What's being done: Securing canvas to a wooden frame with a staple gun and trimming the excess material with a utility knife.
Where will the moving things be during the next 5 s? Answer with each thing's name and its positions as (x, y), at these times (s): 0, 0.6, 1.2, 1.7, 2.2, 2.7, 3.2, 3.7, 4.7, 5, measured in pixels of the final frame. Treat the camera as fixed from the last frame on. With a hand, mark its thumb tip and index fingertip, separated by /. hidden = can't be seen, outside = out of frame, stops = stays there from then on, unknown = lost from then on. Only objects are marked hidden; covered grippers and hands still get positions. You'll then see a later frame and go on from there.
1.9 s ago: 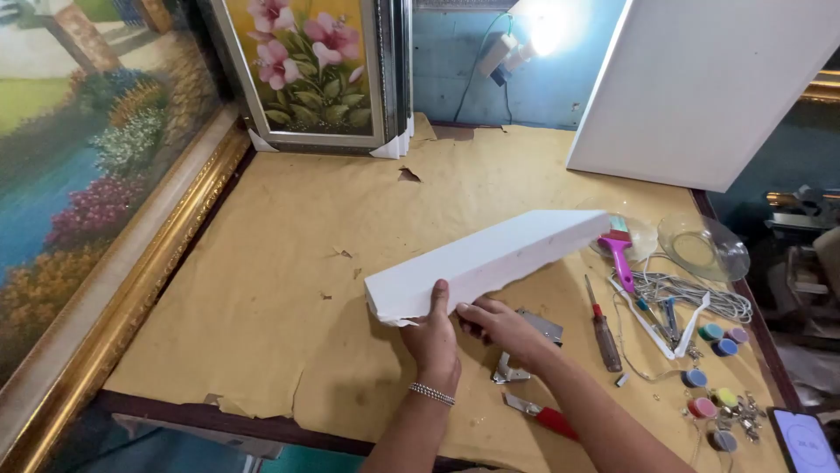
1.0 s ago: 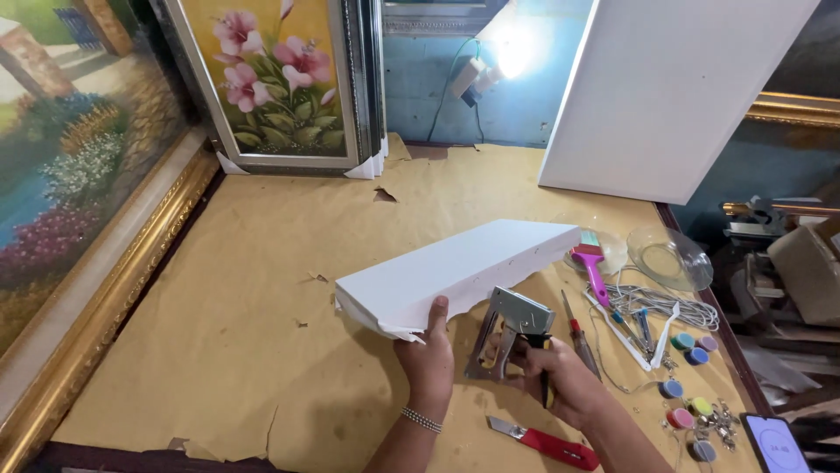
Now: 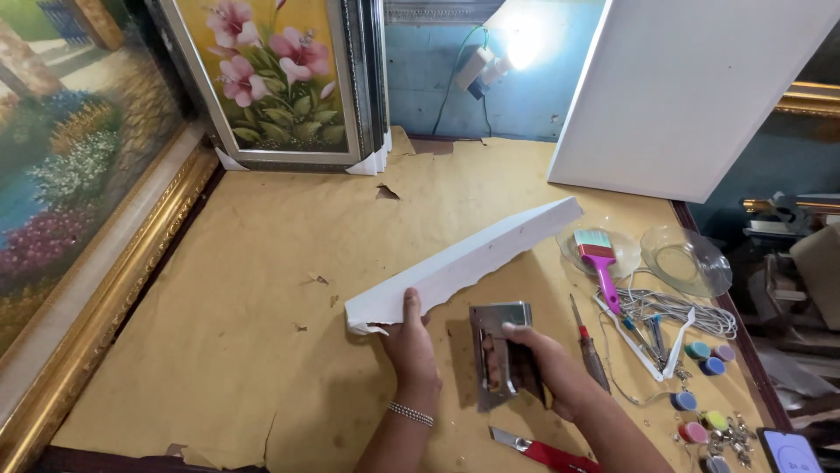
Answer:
small white canvas on wooden frame: (462, 264) (457, 277) (455, 277) (458, 283) (480, 266) (489, 265) (485, 260) (464, 257) (472, 264) (473, 263)
metal staple gun: (500, 348) (482, 324) (499, 360) (504, 361) (533, 406) (533, 406) (533, 406) (507, 366) (481, 381) (518, 362)
left hand: (409, 293)/(398, 290) (446, 283)/(417, 285) (430, 292)/(410, 284) (447, 295)/(422, 287) (407, 324)/(418, 304) (441, 319)/(458, 305) (450, 296)/(439, 306) (411, 301)/(412, 291) (432, 311)/(439, 303) (421, 325)/(433, 320)
right hand: (506, 329)/(482, 346) (473, 324)/(478, 351) (505, 296)/(494, 344) (492, 371)/(515, 346) (461, 270)/(466, 294) (451, 301)/(462, 326) (449, 327)/(459, 340) (511, 365)/(520, 370) (491, 300)/(486, 353) (503, 369)/(524, 365)

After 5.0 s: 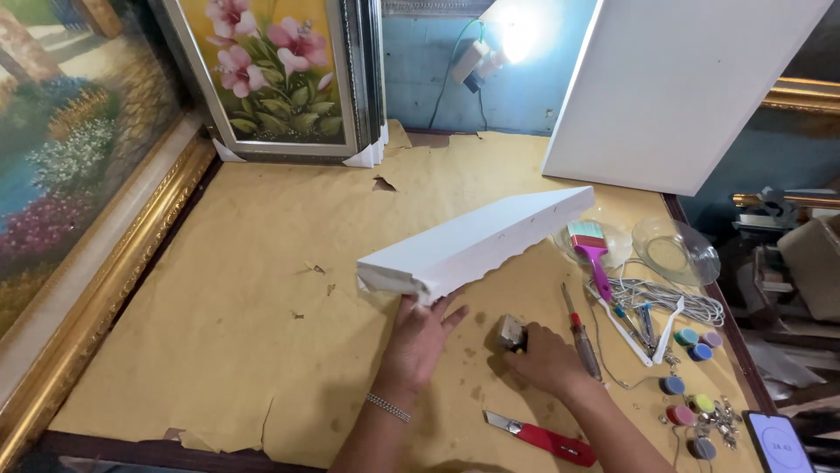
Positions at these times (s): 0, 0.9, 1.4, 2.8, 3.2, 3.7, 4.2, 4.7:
small white canvas on wooden frame: (470, 243) (473, 245) (466, 247) (442, 234) stops
metal staple gun: (513, 336) (537, 367) (537, 367) (537, 367) (516, 352) (531, 336) (507, 343) (509, 332)
left hand: (419, 303)/(431, 299) (450, 291)/(454, 283) (468, 301)/(461, 282) (453, 283)/(447, 273) (445, 277)/(429, 270) (452, 282)/(434, 269) (442, 274)/(437, 264) (422, 278)/(428, 270)
right hand: (498, 351)/(519, 348) (473, 287)/(470, 286) (481, 301)/(483, 281) (474, 320)/(456, 291) (501, 355)/(527, 331) (532, 347)/(504, 336) (483, 308)/(476, 320) (473, 300)/(481, 326)

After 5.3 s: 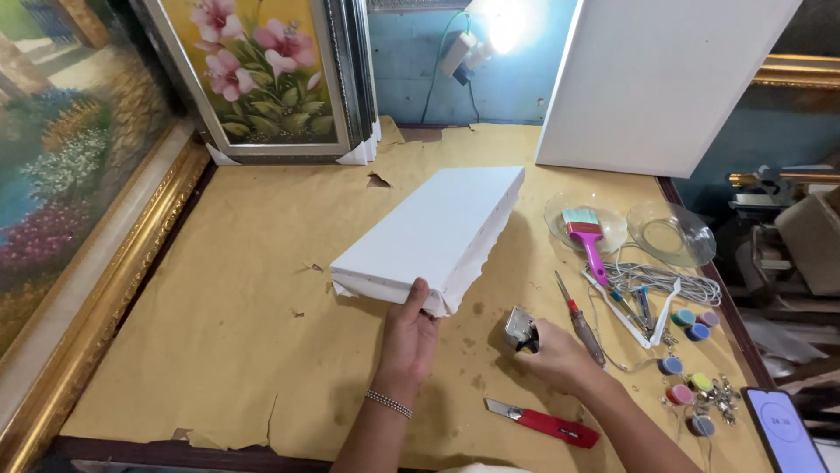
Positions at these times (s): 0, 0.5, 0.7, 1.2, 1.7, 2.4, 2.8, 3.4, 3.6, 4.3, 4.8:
small white canvas on wooden frame: (436, 234) (448, 234) (445, 230) (432, 237) (428, 243) (418, 246) (419, 242) (426, 250) (428, 248) (455, 233) (409, 259)
metal staple gun: (522, 330) (547, 358) stops
screwdriver with red collar: (577, 319) (581, 320) (592, 292) (566, 227) (638, 254) (574, 235) (487, 252) (578, 291) (585, 314) stops
left hand: (421, 280)/(422, 262) (437, 278)/(449, 268) (436, 274)/(442, 256) (439, 270)/(436, 248) (419, 275)/(420, 255) (398, 285)/(403, 260) (398, 269)/(412, 254) (424, 315)/(414, 284) (439, 319)/(424, 294) (424, 358)/(433, 351) (420, 366)/(417, 348)
right hand: (502, 358)/(531, 353) (575, 338)/(588, 331) (580, 299)/(584, 303) (524, 229)/(510, 232) (586, 242)/(591, 233) (529, 230)/(528, 224) (452, 267)/(458, 251) (571, 304)/(578, 309) (575, 324)/(594, 339) (498, 259)/(455, 265) (456, 311)/(442, 308)

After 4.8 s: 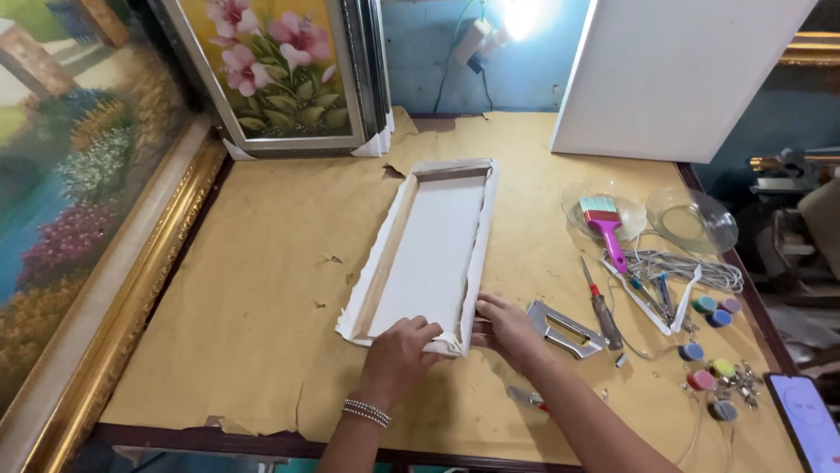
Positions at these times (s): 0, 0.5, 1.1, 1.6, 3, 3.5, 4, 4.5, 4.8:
small white canvas on wooden frame: (427, 254) (413, 263) (378, 281) (378, 287) (377, 281) (375, 280) (373, 281) (374, 280) (379, 273)
red utility knife: (532, 399) (548, 403) (487, 337) (424, 337) (417, 349) (414, 344) (419, 339) (404, 359) (416, 349)
left hand: (440, 358)/(436, 341) (465, 359)/(434, 343) (343, 369)/(361, 356) (403, 325)/(402, 319) (402, 318)/(400, 317) (401, 318)/(400, 316) (398, 317)/(398, 316) (387, 329)/(383, 321) (405, 324)/(406, 321)
right hand: (475, 305)/(460, 301) (550, 418)/(553, 401) (496, 319)/(480, 327) (433, 350)/(443, 344) (423, 349)/(426, 352) (424, 341)/(423, 337) (424, 340)/(423, 329) (415, 362)/(412, 345) (425, 349)/(421, 333)

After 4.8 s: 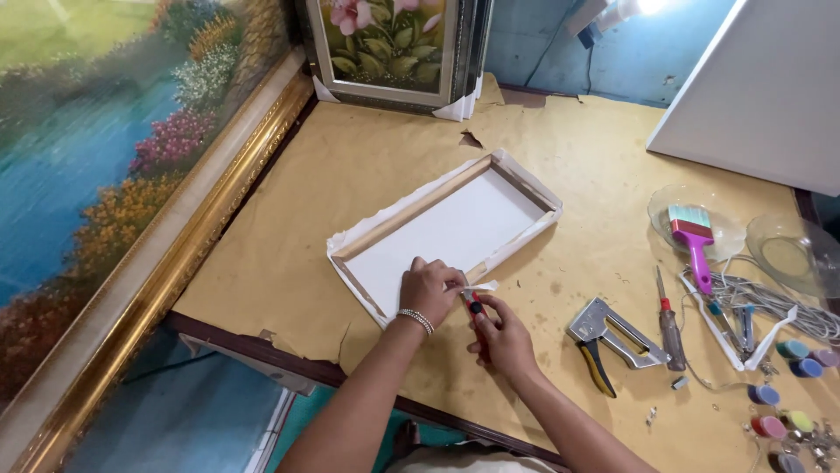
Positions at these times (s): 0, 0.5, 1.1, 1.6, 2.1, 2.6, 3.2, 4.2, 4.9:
small white canvas on wooden frame: (446, 234) (447, 226) (453, 218) (457, 211) (462, 205) (461, 203) (449, 199) stops
red utility knife: (478, 313) (473, 323) (484, 313) (482, 332) (491, 323) (497, 330) (503, 314) (506, 307) (515, 307)
left hand: (460, 290)/(462, 287) (471, 270)/(465, 269) (463, 282)/(464, 285) (470, 272)/(468, 275) (471, 295)/(469, 291) (478, 292)/(475, 288) (483, 282)/(479, 275) (483, 279)/(482, 275) (477, 288)/(475, 278)
right hand: (479, 317)/(477, 301) (480, 330)/(469, 315) (488, 321)/(482, 306) (492, 339)/(479, 325) (495, 331)/(489, 314) (501, 340)/(496, 323) (507, 322)/(502, 304) (508, 318)/(500, 300) (526, 319)/(515, 299)

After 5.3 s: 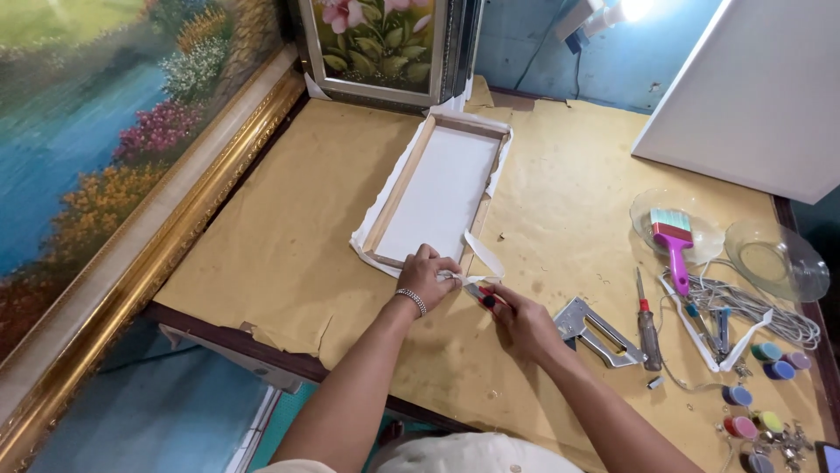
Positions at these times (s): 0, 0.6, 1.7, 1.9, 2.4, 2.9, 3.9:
red utility knife: (488, 301) (480, 306) (515, 315) (511, 311) (480, 322) (493, 318) (481, 304)
left hand: (459, 284)/(458, 274) (459, 285)/(457, 275) (495, 281)/(493, 276) (497, 281)/(495, 274) (497, 271)/(491, 263) (483, 277)/(482, 272) (468, 272)/(466, 267)
right hand: (495, 308)/(485, 288) (488, 317)/(483, 297) (509, 323)/(514, 302) (504, 319)/(509, 298) (481, 322)/(481, 307) (493, 316)/(496, 300) (481, 302)/(483, 284)

